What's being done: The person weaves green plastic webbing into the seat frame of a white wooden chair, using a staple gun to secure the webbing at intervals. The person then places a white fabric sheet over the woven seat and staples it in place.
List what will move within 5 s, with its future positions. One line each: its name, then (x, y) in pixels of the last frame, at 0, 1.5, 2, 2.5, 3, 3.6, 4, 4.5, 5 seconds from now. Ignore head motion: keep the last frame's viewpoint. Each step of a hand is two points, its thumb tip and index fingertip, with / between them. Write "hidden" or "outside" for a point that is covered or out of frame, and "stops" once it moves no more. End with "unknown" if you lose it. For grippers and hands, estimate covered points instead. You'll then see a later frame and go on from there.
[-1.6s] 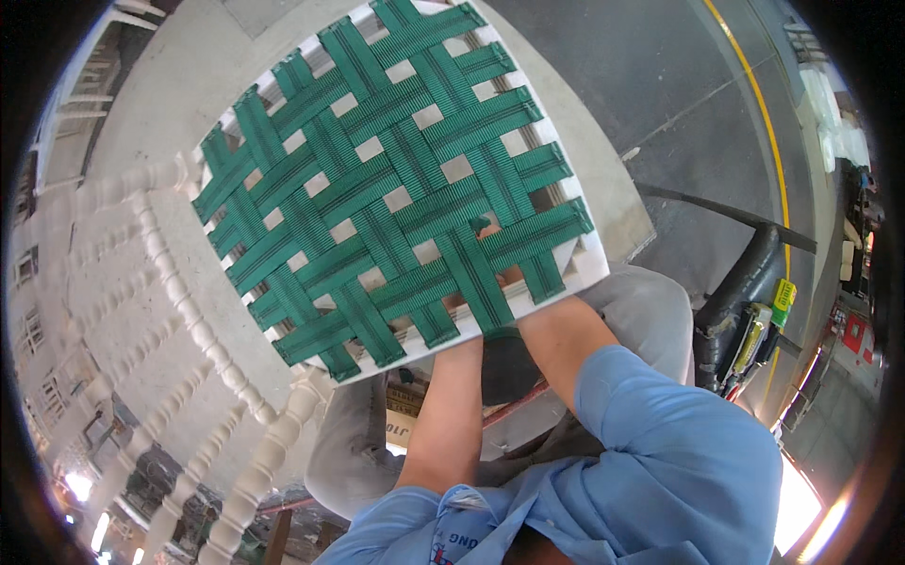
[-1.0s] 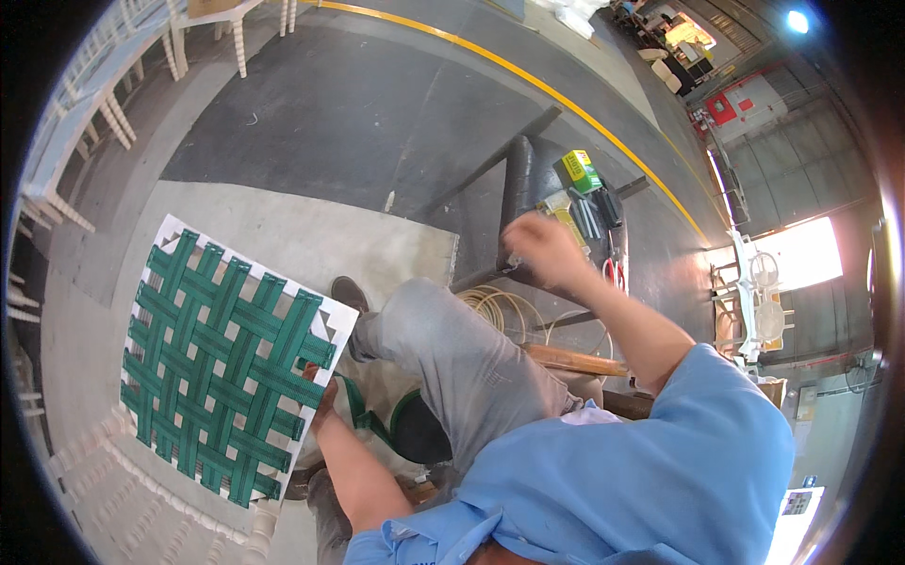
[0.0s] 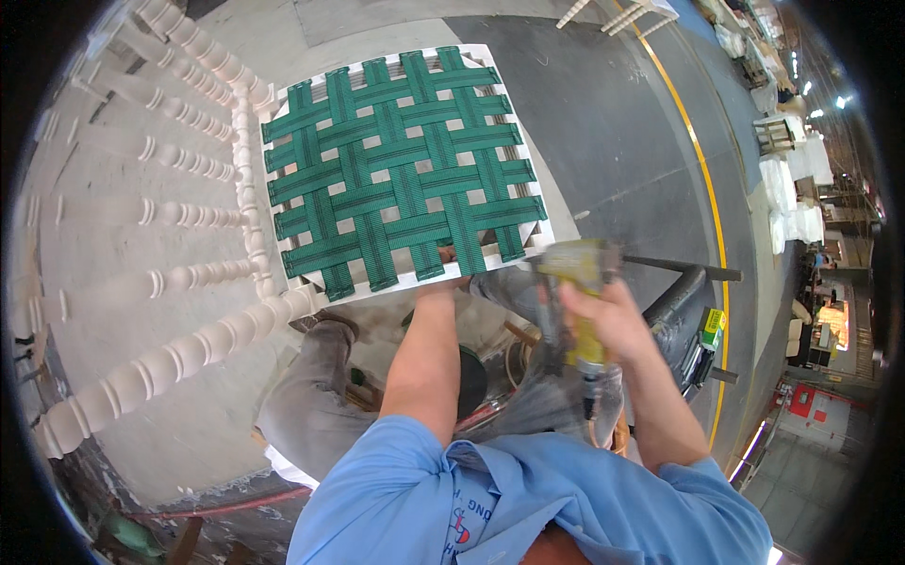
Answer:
green webbing strap: (468, 261) (467, 280) (441, 300) (440, 290) (442, 288) (425, 317) (444, 311) (410, 294) (418, 304)
yellow pneumatic staple gun: (580, 304) (563, 305) (537, 301) (521, 289) (509, 294) (686, 328) (681, 350) (683, 324) (683, 324)
red and white handled scissors: hidden hidden hidden hidden hidden hidden hidden (682, 401) (714, 376)
left hand: (433, 223)/(454, 220) (459, 284)/(445, 283) (454, 242)/(464, 251) (457, 223)/(467, 236) (459, 223)/(469, 234) (448, 268)/(448, 258) (410, 240)/(429, 253) (391, 235)/(404, 239) (395, 275)/(413, 285)
right hand: (565, 288)/(561, 283) (542, 285)/(540, 285) (515, 284)/(514, 287) (493, 276)/(498, 276) (482, 283)/(485, 280) (689, 308)/(675, 303) (689, 324)/(673, 328) (661, 394)/(665, 399) (691, 363)/(688, 351)

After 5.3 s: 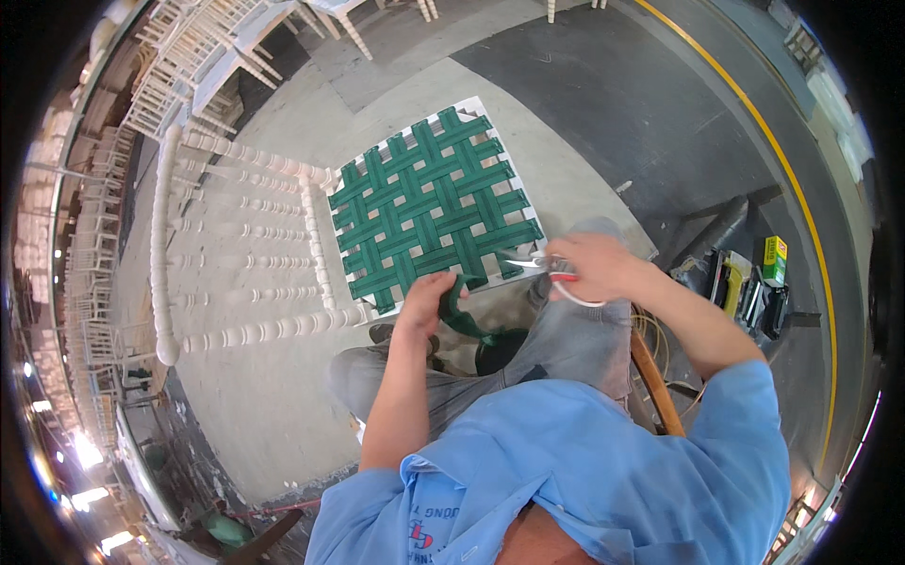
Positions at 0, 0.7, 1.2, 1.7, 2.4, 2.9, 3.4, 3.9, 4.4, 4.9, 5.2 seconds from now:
white wooden chair with green woven seat: (399, 223) (399, 223) (399, 223) (399, 223) (386, 237) (392, 217) stops
green webbing strap: (455, 308) (451, 302) (448, 280) (410, 275) (315, 322) (366, 278) (436, 264) (470, 212) (477, 213) (483, 224) (482, 225)
red and white handled scissors: (552, 271) (504, 280) (740, 300) (746, 351) (746, 351) (746, 351) (746, 351) hidden hidden hidden hidden
left hand: (457, 271)/(464, 275) (451, 261)/(458, 268) (426, 235)/(421, 215) (393, 257)/(391, 247) (287, 302)/(279, 280) (312, 295)/(308, 230) (367, 250)/(364, 245) (419, 209)/(409, 212) (410, 201)/(411, 202) (408, 205)/(408, 218) (404, 216)/(406, 223)
right hand: (563, 293)/(558, 253) (514, 293)/(505, 272) (702, 293)/(722, 290) (720, 289)/(730, 280) (501, 210)/(513, 216) (403, 315)/(385, 248) (508, 288)/(503, 287) (514, 216)/(513, 201) (411, 211)/(410, 222) (423, 184)/(406, 211) (419, 186)/(405, 210)

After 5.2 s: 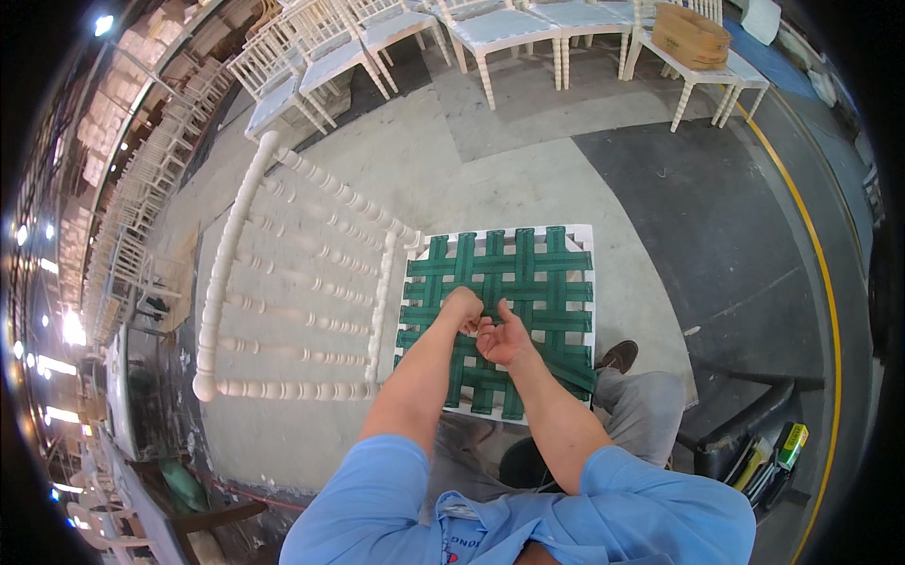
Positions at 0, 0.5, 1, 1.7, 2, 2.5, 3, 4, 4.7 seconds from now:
green webbing strap: (549, 356) (535, 361) (506, 343) (500, 368) (497, 374) (488, 385) (499, 371) (499, 333) (489, 337)
left hand: (476, 314)/(475, 323) (480, 307)/(474, 317) (410, 245)/(416, 257) (438, 311)/(448, 320) (436, 320)/(436, 306) (431, 319)/(434, 324) (457, 330)/(454, 312) (440, 276)/(431, 260) (421, 255)/(411, 243)
right hand: (503, 295)/(481, 317) (494, 324)/(485, 330) (558, 375)/(584, 336) (513, 344)/(511, 301) (460, 303)/(460, 293) (449, 319)/(440, 308) (449, 312)/(448, 308) (434, 249)/(437, 242) (736, 452)/(743, 455)

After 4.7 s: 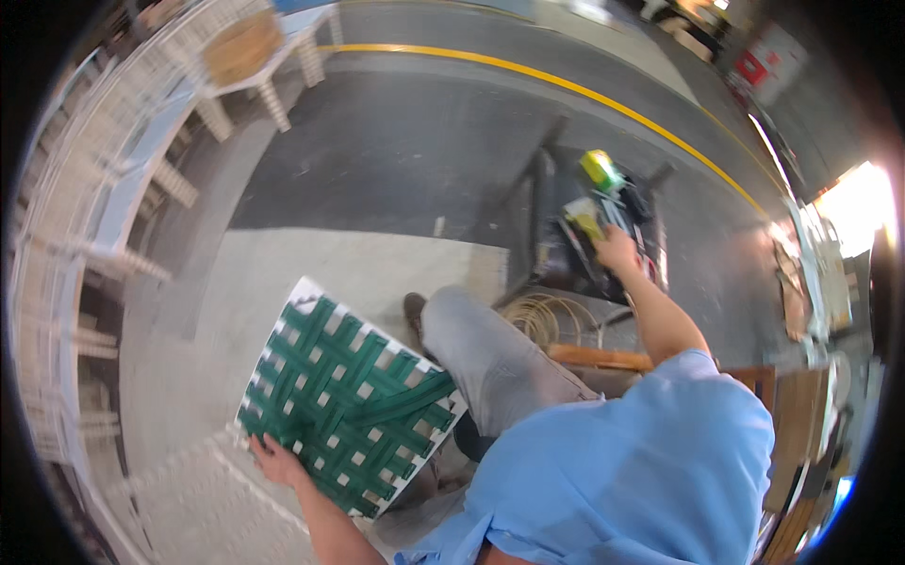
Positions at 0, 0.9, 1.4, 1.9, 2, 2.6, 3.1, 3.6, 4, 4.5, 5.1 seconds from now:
white wooden chair with green woven seat: (314, 417) (314, 417) (314, 417) (314, 417) (314, 417) (314, 417) (314, 417) (314, 417) (314, 417) (314, 417) (285, 430)
green webbing strap: (361, 411) (345, 412) (348, 412) (347, 412) (344, 413) (343, 411) (342, 410) (342, 415) (335, 417) stops
yellow pneumatic staple gun: (588, 234) (203, 447) (220, 459) (223, 464) (222, 466) (227, 467) (224, 454) (224, 456) (216, 448) (628, 219) (585, 247)
left hand: (262, 431)/(249, 432) (261, 425)/(245, 426) (262, 425)/(246, 427) (257, 434)/(254, 428) (256, 435)/(256, 429) (254, 437)/(260, 431) (254, 438)/(261, 432) (254, 439)/(259, 432) (257, 436)/(258, 430) (274, 457)/(276, 449) (375, 441)/(387, 429)
right hand: (584, 237)/(593, 229) (235, 382)/(236, 366) (227, 436)/(234, 425) (231, 438)/(237, 429) (231, 440)/(238, 430) (236, 441)/(244, 432) (228, 434)/(234, 421) (230, 439)/(237, 427) (226, 410)/(232, 398) (600, 184)/(605, 189) (575, 227)/(583, 228)

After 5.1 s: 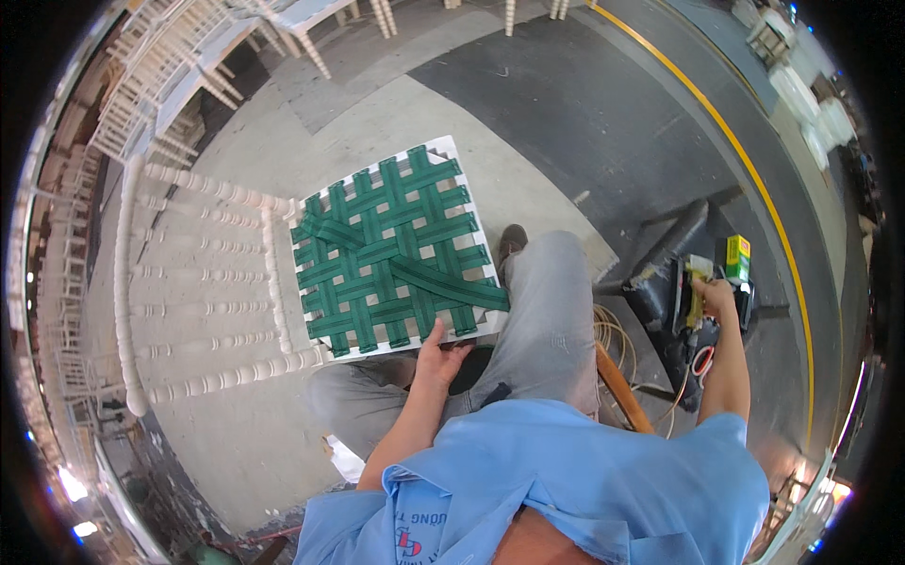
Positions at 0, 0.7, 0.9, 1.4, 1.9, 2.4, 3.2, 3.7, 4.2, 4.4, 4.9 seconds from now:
white wooden chair with green woven seat: (365, 257) (377, 292) (389, 335) (389, 335) (389, 335) (370, 281) (358, 250) stops
green webbing strap: (413, 271) (433, 282) (453, 316) (468, 327) (447, 292) (469, 321) (459, 296) (467, 315) (468, 316) (451, 307) (455, 300)
yellow pneumatic staple gun: (693, 290) (714, 308) (714, 308) (714, 308) (714, 308) (714, 308) (714, 308) (714, 308) (713, 300) (709, 292) (658, 280)
left hand: (436, 318)/(446, 316) (419, 323)/(419, 320) (451, 331)/(460, 328) (508, 326)/(530, 325) (439, 335)/(449, 331) (400, 319)/(407, 327) (471, 326)/(459, 327) (495, 315)/(486, 329) (483, 319)/(472, 334) (483, 319)/(472, 330) (493, 316)/(480, 317)
right hand: (694, 271)/(697, 276) (476, 311)/(485, 305) (510, 338)/(516, 338) (506, 295)/(511, 307) (456, 298)/(465, 310) (513, 336)/(520, 350) (496, 323)/(498, 323) (503, 332)/(497, 325) (711, 288)/(719, 286) (703, 290)/(704, 282) (645, 266)/(641, 247)

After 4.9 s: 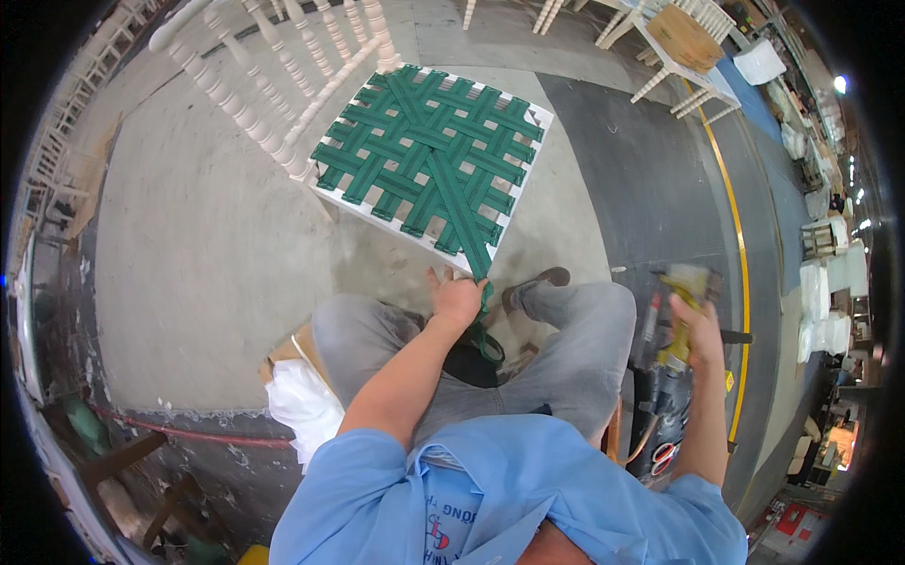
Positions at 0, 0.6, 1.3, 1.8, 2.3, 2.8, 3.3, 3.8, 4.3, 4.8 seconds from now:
white wooden chair with green woven seat: (403, 148) (403, 148) (403, 148) (403, 148) (403, 148) (403, 148) (409, 150) (407, 133) (402, 124) (415, 125)
green webbing strap: (467, 233) (474, 231) (474, 219) (470, 253) (449, 257) (452, 256) (440, 264) (432, 280) (429, 286) (455, 290)
yellow pneumatic staple gun: (679, 318) (507, 261) (495, 267) (546, 265) (512, 259) (504, 257) (547, 265) (695, 394) (697, 403) (697, 403)
red and white handled scissors: (665, 455) (665, 455) (665, 455) (665, 455) (665, 455) (665, 455) (665, 455) (665, 455) (665, 455) (658, 474)
left hand: (486, 280)/(470, 277) (490, 282)/(478, 275) (492, 282)/(478, 272) (481, 250)/(487, 257) (463, 208)/(474, 215) (460, 205)/(473, 211) (464, 212)/(475, 220) (453, 258)/(458, 246) (456, 262)/(450, 248) (455, 248)/(447, 251)
right hand: (669, 303)/(669, 289) (491, 246)/(496, 245) (477, 250)/(486, 252) (532, 248)/(533, 251) (492, 249)/(499, 248) (483, 248)/(495, 250) (532, 252)/(536, 250) (707, 364)/(698, 366) (683, 415)/(677, 417) (650, 451)/(654, 453)

